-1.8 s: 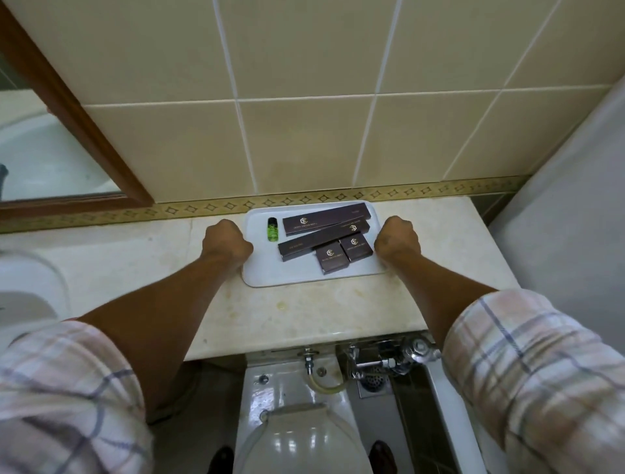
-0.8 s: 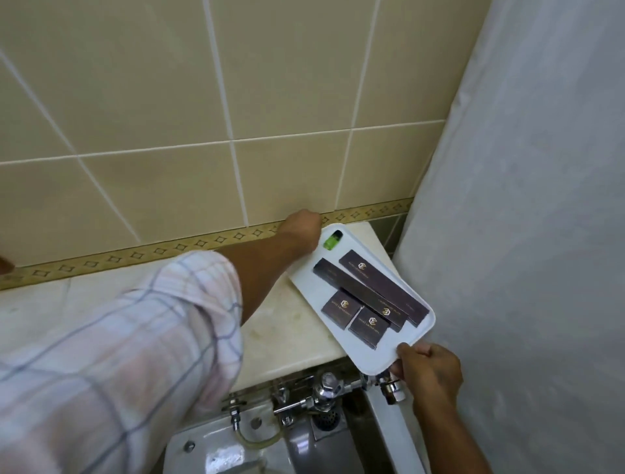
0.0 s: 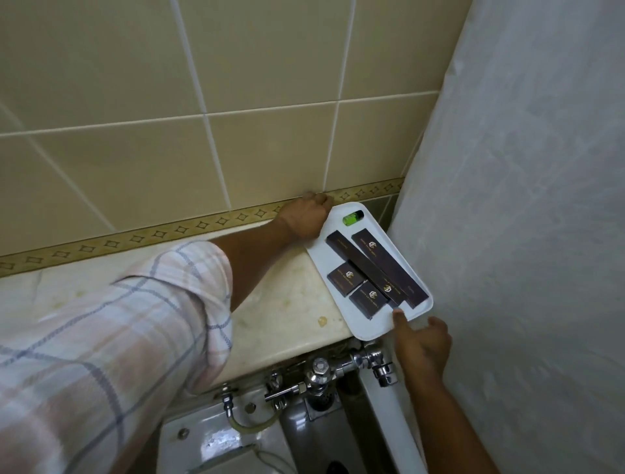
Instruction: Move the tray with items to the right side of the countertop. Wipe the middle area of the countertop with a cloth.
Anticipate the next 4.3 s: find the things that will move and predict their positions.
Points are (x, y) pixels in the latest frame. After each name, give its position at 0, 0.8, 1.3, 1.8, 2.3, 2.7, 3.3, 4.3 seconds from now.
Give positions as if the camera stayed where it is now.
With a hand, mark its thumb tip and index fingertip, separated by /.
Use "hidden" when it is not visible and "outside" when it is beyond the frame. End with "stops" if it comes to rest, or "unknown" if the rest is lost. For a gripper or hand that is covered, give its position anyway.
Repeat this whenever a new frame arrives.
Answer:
white tray with toiletries: (368, 272) (360, 271) (354, 270) stops
green cloth: hidden outside outside outside (12, 342) (25, 358) (72, 376) (204, 334)
left hand: (314, 218)/(326, 200) outside outside outside outside outside outside (16, 330)/(18, 302)
right hand: (395, 312)/(414, 325) outside outside outside outside/(25, 288) (16, 362)/(41, 321) (90, 368)/(99, 329) (212, 327)/(215, 295)

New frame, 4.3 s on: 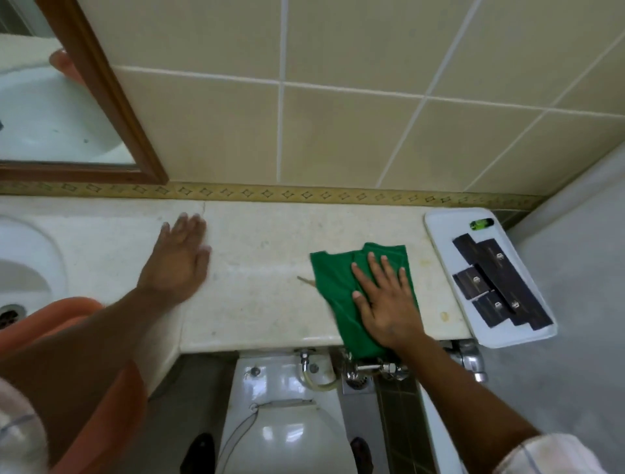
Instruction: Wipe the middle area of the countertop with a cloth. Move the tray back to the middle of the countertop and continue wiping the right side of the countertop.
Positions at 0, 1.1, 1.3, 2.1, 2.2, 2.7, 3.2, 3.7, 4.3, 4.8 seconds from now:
white tray with toiletries: (489, 277) (489, 277) (489, 277) (489, 277) (489, 277) (489, 277) (489, 277) (495, 271) (490, 278) (376, 254)
green cloth: (364, 295) (398, 272) (407, 295) (297, 277) (299, 277) (312, 282) (187, 252) (195, 237) stops
left hand: (208, 246)/(202, 222) (238, 248)/(233, 222) (239, 248)/(234, 223) (261, 240)/(249, 245) (260, 244)/(250, 245) (305, 245)/(306, 237) (180, 216)/(177, 210) (381, 219)/(383, 209) (440, 214)/(438, 210) (292, 247)/(289, 246)
right hand: (358, 290)/(358, 261) (391, 272)/(390, 245) (398, 295)/(399, 265) (255, 315)/(272, 306) (262, 308)/(270, 304) (320, 315)/(339, 310) (199, 302)/(199, 294) (502, 310)/(511, 316) (533, 339)/(535, 343) (445, 269)/(454, 267)

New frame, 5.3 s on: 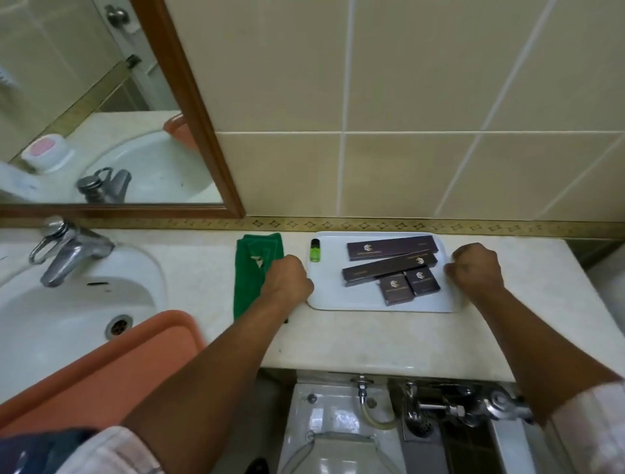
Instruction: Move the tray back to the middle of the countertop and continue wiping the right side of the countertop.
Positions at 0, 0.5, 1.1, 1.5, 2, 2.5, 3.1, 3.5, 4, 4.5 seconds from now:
green cloth: (256, 274) (257, 279) (448, 286) (525, 319) (492, 277) (566, 289) (523, 284) (566, 324) (569, 341) (480, 278)
left hand: (304, 279)/(303, 283) (254, 249)/(244, 244) (433, 244)/(426, 240) (499, 275)/(499, 270) (445, 347)/(472, 335) (442, 349)/(470, 337) (447, 351)/(472, 341) (443, 348)/(467, 336) (562, 305)/(548, 282) (435, 268)/(417, 258)
right hand: (453, 267)/(456, 267) (253, 322)/(248, 301) (462, 347)/(443, 322) (546, 355)/(520, 315) (468, 264)/(465, 246) (548, 281)/(545, 260) (502, 273)/(494, 252) (534, 313)/(532, 287) (560, 361)/(565, 383) (505, 280)/(519, 267)

